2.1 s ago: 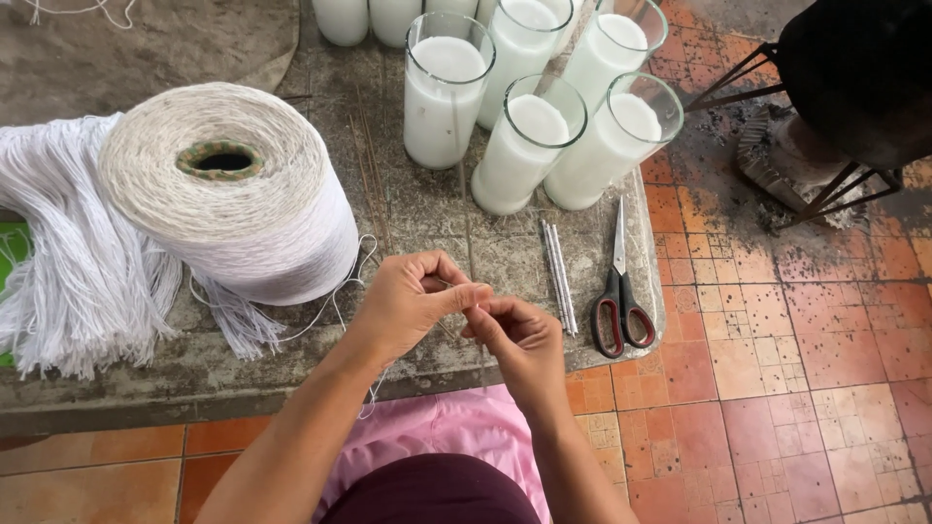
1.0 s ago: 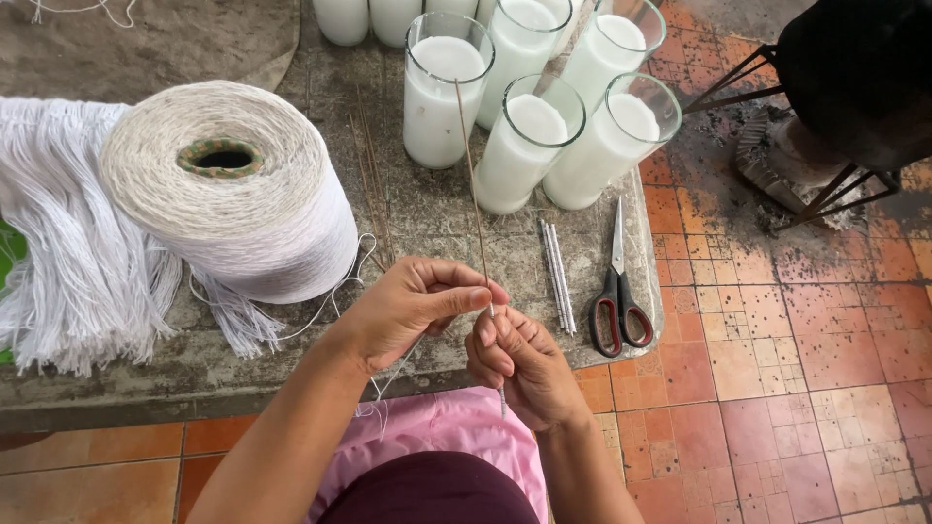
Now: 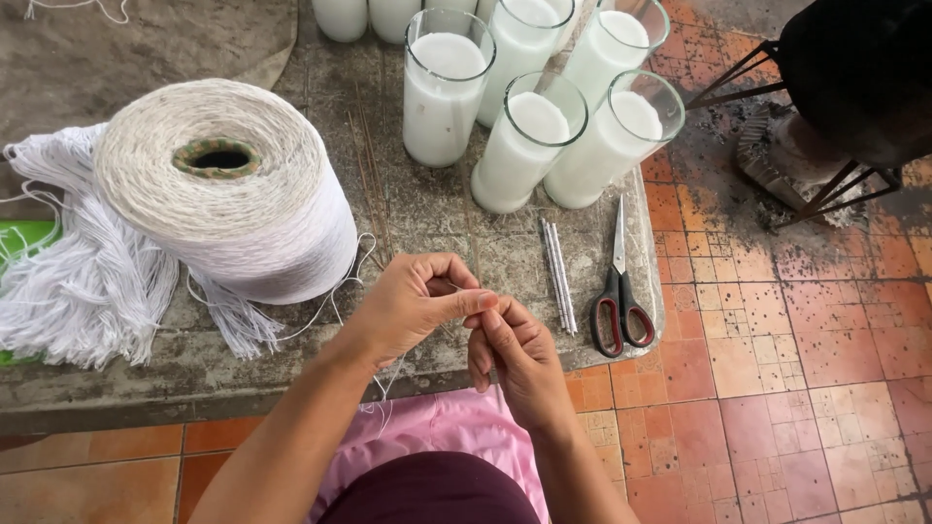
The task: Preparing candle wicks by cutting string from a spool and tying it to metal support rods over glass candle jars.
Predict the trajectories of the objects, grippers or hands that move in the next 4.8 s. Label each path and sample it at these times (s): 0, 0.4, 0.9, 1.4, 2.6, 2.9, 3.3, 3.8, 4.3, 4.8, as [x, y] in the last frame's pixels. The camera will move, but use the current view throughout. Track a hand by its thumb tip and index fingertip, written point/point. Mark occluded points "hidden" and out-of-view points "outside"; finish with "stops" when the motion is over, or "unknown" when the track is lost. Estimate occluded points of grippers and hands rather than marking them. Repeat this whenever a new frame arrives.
strand of white wick string: [386, 387] [387, 388] [389, 390] [390, 392] [398, 387] [401, 387] [402, 388] [402, 388] [407, 387] [410, 383]
left hand: [490, 305]/[481, 305] [489, 303]/[506, 288] [488, 299]/[504, 293] [501, 294]/[510, 293] [488, 282]/[491, 280] [499, 291]/[506, 282] [491, 288]/[494, 279] [483, 285]/[486, 285] [489, 299]/[500, 278] [486, 290]/[494, 269]
right hand: [490, 314]/[471, 329] [498, 311]/[484, 332] [500, 311]/[483, 332] [497, 309]/[476, 334] [505, 303]/[485, 321] [500, 319]/[504, 335] [490, 306]/[477, 316] [479, 307]/[475, 315] [497, 311]/[480, 336] [495, 312]/[480, 342]

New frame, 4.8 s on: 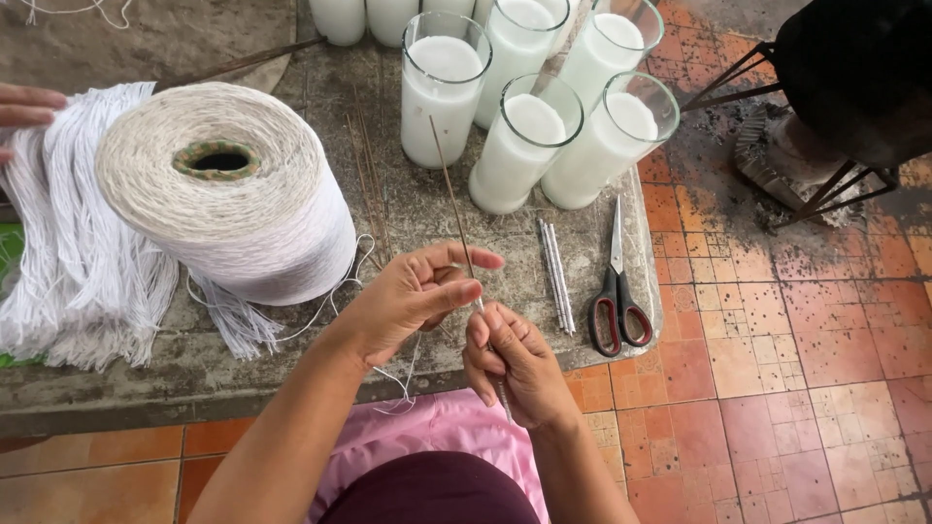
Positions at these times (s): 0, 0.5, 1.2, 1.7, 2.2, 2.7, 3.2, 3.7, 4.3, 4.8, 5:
thin metal rod: [470, 269] [470, 269] [468, 278] [475, 285] [476, 283] [476, 294] [479, 299] [477, 273] [479, 293] [480, 305] [475, 307]
left hand: [484, 289]/[492, 269] [479, 289]/[497, 282] [481, 295]/[454, 302] [484, 296]/[468, 300] [495, 291]/[495, 293] [484, 286]/[488, 293] [480, 292]/[491, 296] [485, 280]/[479, 274] [497, 280]/[497, 282] [490, 291]/[504, 283] [504, 307]/[495, 303]
right hand: [493, 311]/[479, 341] [493, 316]/[484, 350] [488, 332]/[479, 365] [483, 332]/[472, 365] [477, 315]/[460, 332] [480, 317]/[461, 343] [485, 325]/[475, 354] [479, 309]/[463, 325] [488, 310]/[467, 329] [490, 319]/[470, 342] [485, 320]/[465, 343]

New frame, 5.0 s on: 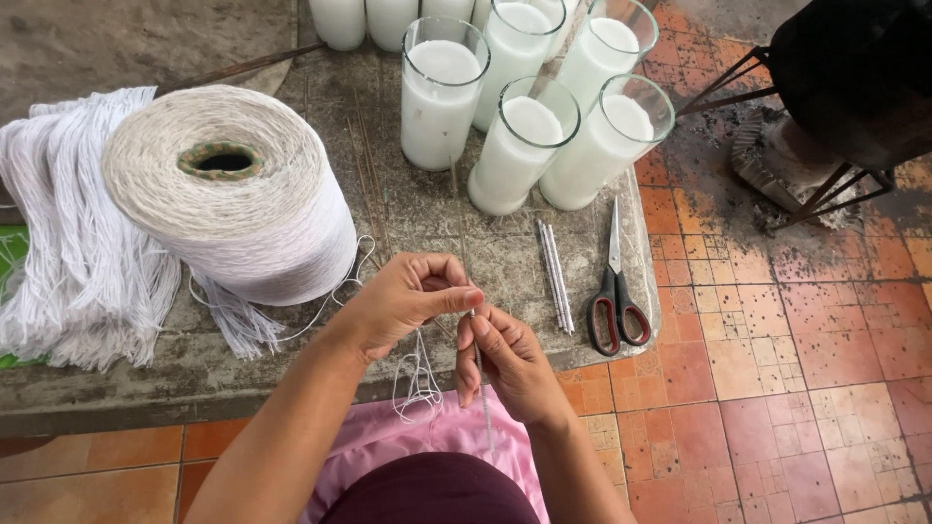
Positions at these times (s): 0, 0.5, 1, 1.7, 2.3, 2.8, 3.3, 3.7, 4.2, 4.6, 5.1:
thin metal rod: [472, 306] [473, 307] [717, 311] [466, 294] [452, 284] [455, 296] [458, 305] [462, 318] stops
strand of white wick string: [419, 381] [419, 377] [498, 400] [388, 396] [393, 377] [394, 367] stops
left hand: [500, 306]/[491, 301] [494, 293]/[489, 296] [384, 464]/[377, 481] [457, 325]/[463, 304] [451, 282]/[449, 273] [459, 282]/[464, 279] [462, 279]/[467, 280] [473, 291]/[470, 291] [447, 291]/[481, 280] [460, 303]/[432, 302] [460, 294]/[438, 295]
right hand: [482, 319]/[462, 342] [479, 310]/[458, 323] [781, 282]/[746, 289] [474, 314]/[477, 324] [456, 297]/[459, 280] [460, 297]/[447, 315] [460, 305]/[442, 324] [466, 311]/[449, 341] [465, 328]/[458, 360] stops

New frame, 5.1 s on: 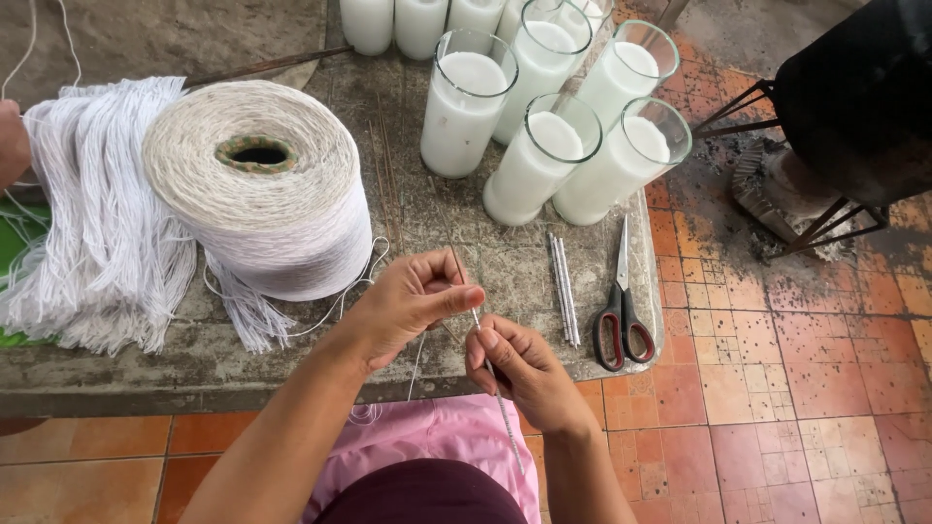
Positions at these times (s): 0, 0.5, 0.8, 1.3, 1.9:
left hand: [481, 298]/[457, 298] [481, 298]/[475, 289] [472, 279]/[490, 273] [472, 284]/[472, 277] [483, 293]/[491, 288]
right hand: [484, 333]/[476, 368] [488, 330]/[478, 362] [493, 326]/[483, 358] [490, 320]/[473, 341] [481, 306]/[475, 318]

